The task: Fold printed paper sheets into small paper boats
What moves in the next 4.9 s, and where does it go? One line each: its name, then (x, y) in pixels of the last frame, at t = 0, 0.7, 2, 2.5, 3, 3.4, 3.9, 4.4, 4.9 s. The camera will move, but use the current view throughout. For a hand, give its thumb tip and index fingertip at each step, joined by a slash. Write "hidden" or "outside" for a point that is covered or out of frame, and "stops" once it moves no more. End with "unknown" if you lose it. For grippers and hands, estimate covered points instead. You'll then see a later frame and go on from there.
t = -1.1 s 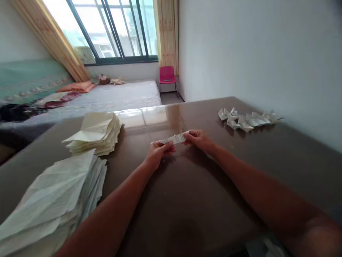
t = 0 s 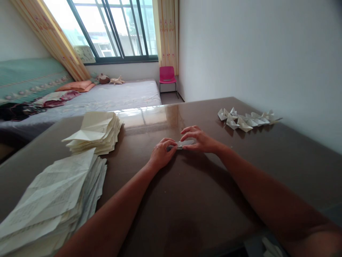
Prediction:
small folded paper boat: (183, 144) (178, 147) (242, 111) hidden hidden hidden hidden hidden hidden
printed paper sheet: (56, 190) (56, 190) (56, 190) (56, 190) (56, 190) (56, 190) (32, 201) (73, 147) (176, 150)
left hand: (176, 147)/(177, 147) (178, 151)/(178, 144) (172, 146)/(174, 144) (172, 146)/(174, 144) (172, 145)/(174, 144) (175, 153)/(177, 151) (100, 163)/(84, 159) (95, 150)/(89, 156) (163, 159)/(169, 158)
right hand: (184, 148)/(182, 142) (182, 148)/(181, 147) (241, 109)/(244, 109) (235, 109)/(241, 109) (215, 114)/(215, 117) (182, 154)/(177, 145) (183, 153)/(178, 146) (184, 152)/(179, 146) (193, 146)/(183, 134)

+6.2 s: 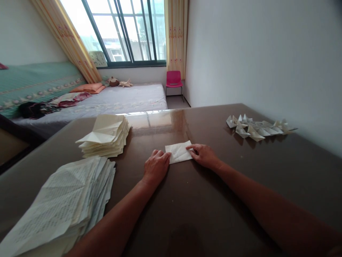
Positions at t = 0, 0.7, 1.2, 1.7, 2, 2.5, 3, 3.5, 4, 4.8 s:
printed paper sheet: (178, 152) (178, 150) (180, 149) (176, 150) (177, 150) (176, 149) (185, 152) (187, 163) (185, 163) (184, 157)
left hand: (171, 157)/(171, 156) (182, 168)/(185, 159) (183, 171)/(187, 162) (178, 170)/(179, 161) (176, 165)/(176, 163) (178, 163)/(178, 160) (179, 157)/(180, 162) (175, 162)/(179, 154) (181, 172)/(184, 170) (177, 165)/(181, 162)
right hand: (191, 152)/(187, 149) (191, 152)/(186, 148) (181, 171)/(174, 154) (184, 179)/(189, 153) (181, 176)/(181, 154) (192, 157)/(190, 157) (195, 145)/(194, 142) (189, 151)/(188, 144) (192, 183)/(181, 160) (187, 155)/(189, 157)

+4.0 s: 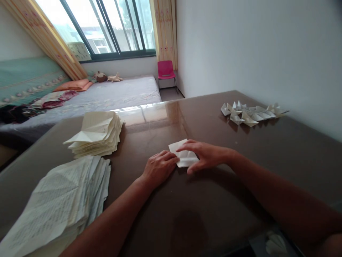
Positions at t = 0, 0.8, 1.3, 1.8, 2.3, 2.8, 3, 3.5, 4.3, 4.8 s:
printed paper sheet: (183, 154) (179, 149) (179, 149) (179, 149) (180, 148) (179, 149) (179, 150) (178, 149) (179, 148) (182, 149)
left hand: (177, 163)/(180, 161) (173, 157)/(177, 154) (175, 160)/(177, 157) (177, 161)/(178, 159) (178, 164)/(183, 156) (177, 166)/(181, 157) (178, 166)/(181, 158) (177, 165)/(181, 157) (175, 163)/(178, 158) (174, 162)/(170, 152)
right hand: (189, 172)/(176, 152) (183, 146)/(185, 148) (182, 145)/(186, 148) (182, 145)/(186, 147) (184, 144)/(184, 133) (180, 179)/(175, 151) (184, 175)/(181, 149) (181, 178)/(182, 149) (182, 149)/(179, 138) (185, 142)/(183, 143)

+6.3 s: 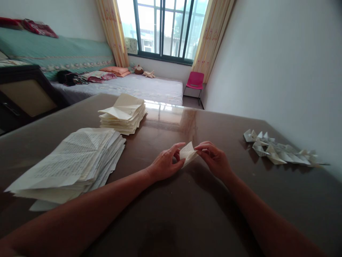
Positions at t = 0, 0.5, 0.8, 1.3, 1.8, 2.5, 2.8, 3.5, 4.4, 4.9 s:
left hand: (182, 161)/(185, 144) (178, 157)/(181, 141) (183, 165)/(192, 160) (184, 169)/(191, 169) (184, 170)/(189, 170) (185, 169)/(189, 170) (185, 169)/(188, 169) (189, 171)/(193, 167) stops
right hand: (199, 153)/(195, 151) (196, 167)/(190, 169) (200, 166)/(192, 168) (201, 164)/(199, 166) (197, 157)/(200, 162) (196, 157)/(200, 160) (196, 157)/(200, 160) (195, 157)/(200, 160) (200, 161)/(199, 162) (199, 167)/(191, 164)

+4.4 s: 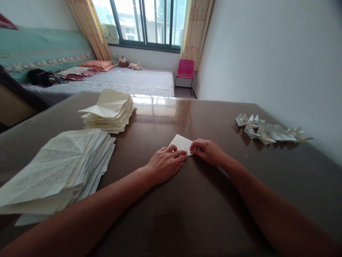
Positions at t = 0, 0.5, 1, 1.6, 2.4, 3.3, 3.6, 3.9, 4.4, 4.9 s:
left hand: (184, 163)/(189, 158) (183, 164)/(189, 156) (183, 162)/(188, 156) (173, 157)/(175, 154) (178, 153)/(176, 152) (177, 152)/(177, 147) (177, 152)/(177, 145) (183, 162)/(186, 155) (185, 166)/(189, 156) (184, 166)/(187, 157)
right hand: (194, 151)/(193, 152) (193, 156)/(185, 155) (195, 154)/(188, 153) (190, 150)/(185, 153) (185, 156)/(187, 159) (184, 154)/(189, 157) (184, 155)/(189, 157) (185, 154)/(189, 157) (188, 158)/(189, 157) (195, 158)/(186, 158)

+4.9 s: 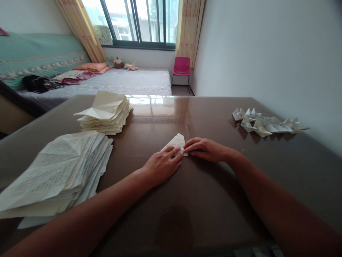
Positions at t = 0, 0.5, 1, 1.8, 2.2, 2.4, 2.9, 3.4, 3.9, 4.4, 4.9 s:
printed paper sheet: (176, 144) (178, 145) (178, 145) (178, 145) (178, 145) (178, 145) (178, 145) (176, 143) (176, 145) (174, 152) (180, 155)
left hand: (182, 163)/(185, 154) (180, 163)/(183, 154) (180, 164)/(186, 157) (179, 165)/(185, 157) (179, 164)/(186, 157) (180, 163)/(186, 156) (181, 164)/(187, 157) (176, 163)/(183, 156) (169, 156)/(169, 156) (166, 143)/(176, 139) (167, 158)/(175, 156)
right hand: (192, 154)/(184, 155) (195, 148)/(187, 150) (191, 151)/(185, 151) (190, 151)/(187, 149) (188, 151)/(185, 151) (187, 151)/(185, 152) (187, 152)/(185, 153) (185, 157)/(182, 154) (184, 156)/(184, 156) (183, 152)/(180, 154) (186, 151)/(180, 153)

